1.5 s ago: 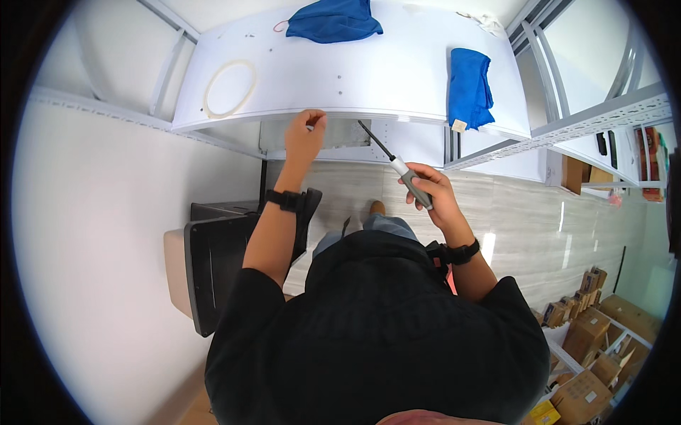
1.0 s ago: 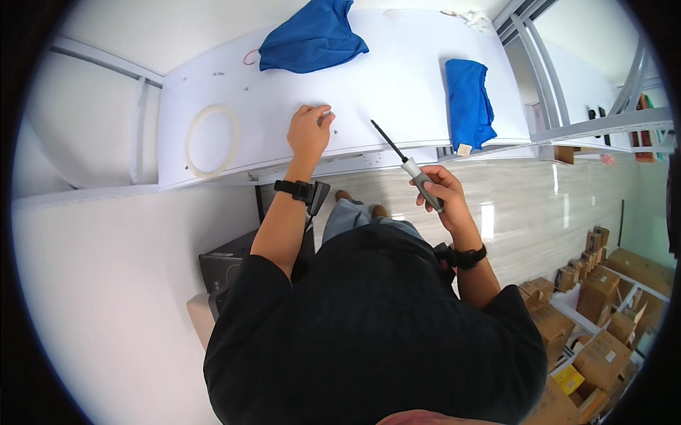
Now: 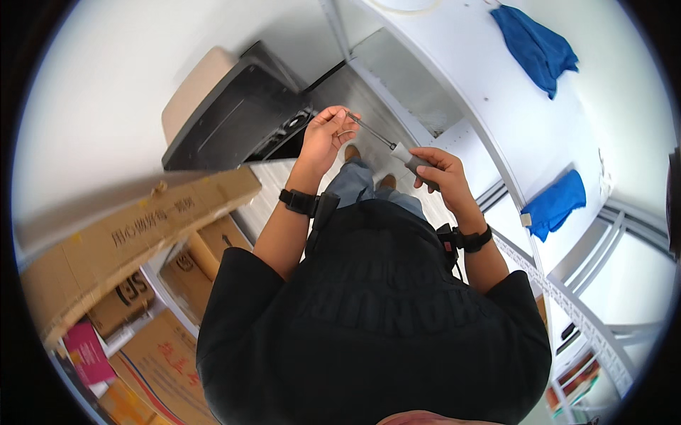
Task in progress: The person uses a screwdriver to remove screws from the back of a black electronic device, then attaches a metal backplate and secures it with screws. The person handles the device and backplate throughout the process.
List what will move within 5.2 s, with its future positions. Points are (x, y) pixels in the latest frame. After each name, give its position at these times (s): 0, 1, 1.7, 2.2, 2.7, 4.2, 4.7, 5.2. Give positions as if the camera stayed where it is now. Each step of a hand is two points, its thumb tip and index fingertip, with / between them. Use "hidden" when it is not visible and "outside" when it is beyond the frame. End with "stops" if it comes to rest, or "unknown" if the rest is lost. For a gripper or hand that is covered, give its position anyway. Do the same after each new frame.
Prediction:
gray-handled screwdriver: (402, 154) (255, 194) (244, 193) stops
small silver screw: (347, 112) (217, 173) (213, 165) hidden hidden hidden hidden hidden
left hand: (340, 111)/(347, 111) (223, 169)/(230, 165) (220, 161)/(228, 159) (223, 165)/(221, 160) (221, 163)/(212, 152) stops
right hand: (420, 169)/(411, 152) (261, 202)/(264, 196) (249, 205)/(253, 198) (248, 203)/(252, 196) (246, 203)/(251, 197) (240, 199)/(248, 202) (239, 196)/(245, 203) (240, 197)/(245, 197)

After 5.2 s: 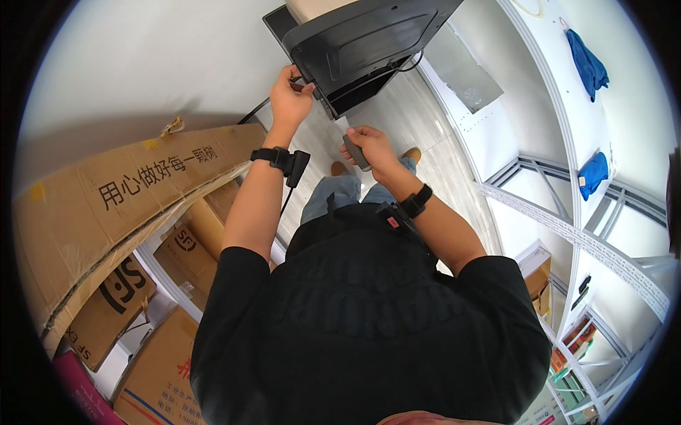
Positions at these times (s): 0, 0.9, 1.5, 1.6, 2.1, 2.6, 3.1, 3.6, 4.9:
gray-handled screwdriver: (343, 126) (354, 129) (446, 137) (465, 134) (544, 144) (559, 157) (517, 116) (453, 120) (347, 134)
small silver screw: hidden hidden (569, 92) (569, 92) (569, 92) (544, 80) (508, 66) (408, 92) (321, 100)
left hand: (312, 85)/(303, 70) (313, 81)/(303, 71) (302, 90)/(281, 83) (318, 100)/(299, 97) (534, 93)/(531, 87) (556, 89)/(554, 86) (492, 60)/(495, 65) (393, 90)/(397, 93) (314, 103)/(319, 103)
right hand: (348, 129)/(346, 133) (365, 130)/(361, 138) (457, 140)/(447, 146) (473, 139)/(464, 144) (543, 157)/(540, 150) (557, 167)/(555, 162) (523, 134)/(517, 121) (464, 136)/(460, 120) (350, 148)/(354, 142)

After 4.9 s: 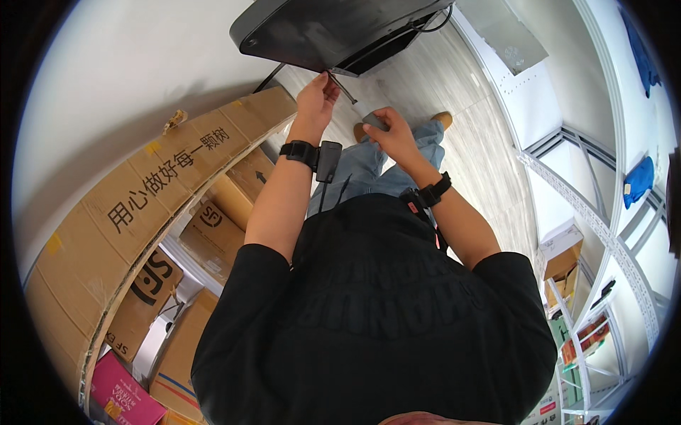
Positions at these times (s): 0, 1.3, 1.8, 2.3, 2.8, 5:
gray-handled screwdriver: (362, 109) (360, 108) (360, 108) (354, 109) (355, 110) (458, 87)
left hand: (322, 74)/(328, 73) (323, 72)/(311, 57) (323, 71)/(311, 60) (322, 71)/(311, 61) (322, 71)/(310, 61) (459, 89)/(463, 93)
right hand: (365, 126)/(371, 118) (371, 123)/(376, 120) (378, 117)/(371, 125) (369, 121)/(361, 133) (366, 117)/(359, 130) (464, 101)/(462, 105)

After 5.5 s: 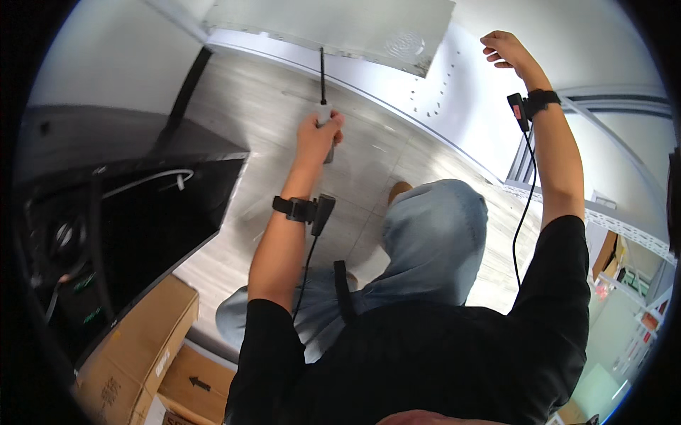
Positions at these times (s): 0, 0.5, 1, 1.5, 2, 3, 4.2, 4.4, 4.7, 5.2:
gray-handled screwdriver: (325, 114) (361, 101) (361, 84) (356, 69) (377, 67) (253, 91) (204, 251) (203, 287) (183, 310) (165, 304)
vented metal backplate: (335, 23) (335, 23) (335, 23) (361, 20) (371, 19) (336, 35) (228, 223) (221, 263) (184, 287) (169, 252)
small dark screw: hidden (456, 58) (458, 66) (460, 76) hidden hidden hidden hidden hidden hidden
left hand: (339, 117)/(339, 118) (376, 103)/(377, 104) (374, 77)/(376, 81) (375, 65)/(365, 64) (399, 64)/(387, 65) (271, 85)/(273, 78) (205, 239)/(197, 231) (196, 276)/(199, 274) (173, 303)/(173, 299) (154, 296)/(155, 293)
right hand: (479, 37)/(479, 41) (456, 61)/(463, 62) (459, 55)/(462, 60) (463, 78)/(459, 78) (440, 82)/(438, 79) (469, 31)/(460, 22) (387, 45)/(347, 27) (209, 134)/(188, 116) (114, 234)/(106, 223) (111, 213)/(89, 174)

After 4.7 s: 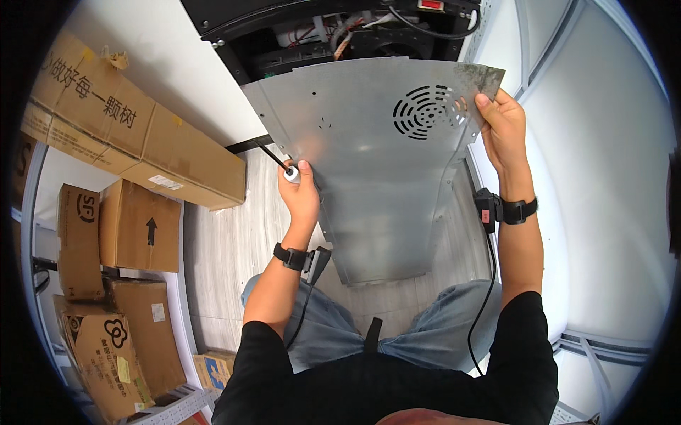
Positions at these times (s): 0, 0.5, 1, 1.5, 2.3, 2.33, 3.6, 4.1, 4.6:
gray-handled screwdriver: (293, 175) (286, 154) (281, 143) (282, 140) (270, 143) (270, 143) (268, 144) (272, 146) (266, 155)
vented metal backplate: (375, 159) (373, 142) (359, 129) (356, 128) (349, 129) stops
left hand: (303, 161)/(298, 161) (298, 138)/(291, 140) (293, 126)/(287, 128) (294, 125)/(277, 125) (282, 128)/(267, 125) (282, 128)/(267, 125) (278, 129)/(263, 125) (281, 130)/(265, 127) (274, 138)/(258, 134)
right hand: (479, 94)/(470, 85) (488, 92)/(504, 79) (403, 113)/(416, 71) (406, 111)/(418, 70) (444, 100)/(441, 87) (448, 98)/(445, 86) (446, 61)/(454, 59) stops

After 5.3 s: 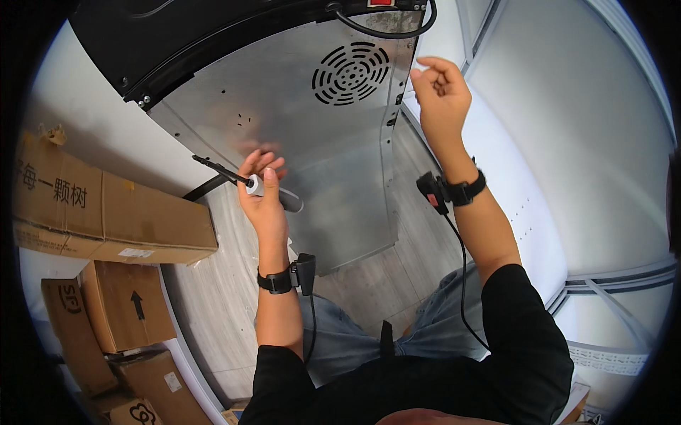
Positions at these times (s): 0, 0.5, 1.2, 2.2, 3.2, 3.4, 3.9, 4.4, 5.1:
gray-handled screwdriver: (255, 186) (400, 180) (535, 208) (527, 205) (406, 176) (318, 157) (300, 135) (307, 129) (302, 123)
vented metal backplate: (314, 143) (314, 143) (314, 143) (314, 143) (314, 143) (345, 162) (347, 157) (350, 154) (340, 165)
small dark screw: hidden hidden hidden (500, 189) (257, 197) hidden hidden hidden hidden
left hand: (269, 166)/(259, 152) (407, 173)/(415, 176) (508, 198)/(506, 196) (499, 183)/(498, 183) (252, 210)/(254, 195) (261, 213)/(260, 204) (300, 218)/(299, 215) (298, 211)/(297, 210) (237, 216)/(234, 205)
right hand: (411, 71)/(415, 64) (416, 211)/(415, 197) (536, 216)/(532, 219) (529, 217)/(527, 215) (411, 224)/(425, 188) (340, 190)/(357, 161) (316, 169)/(337, 145) (322, 165)/(342, 140) (313, 157)/(334, 127)

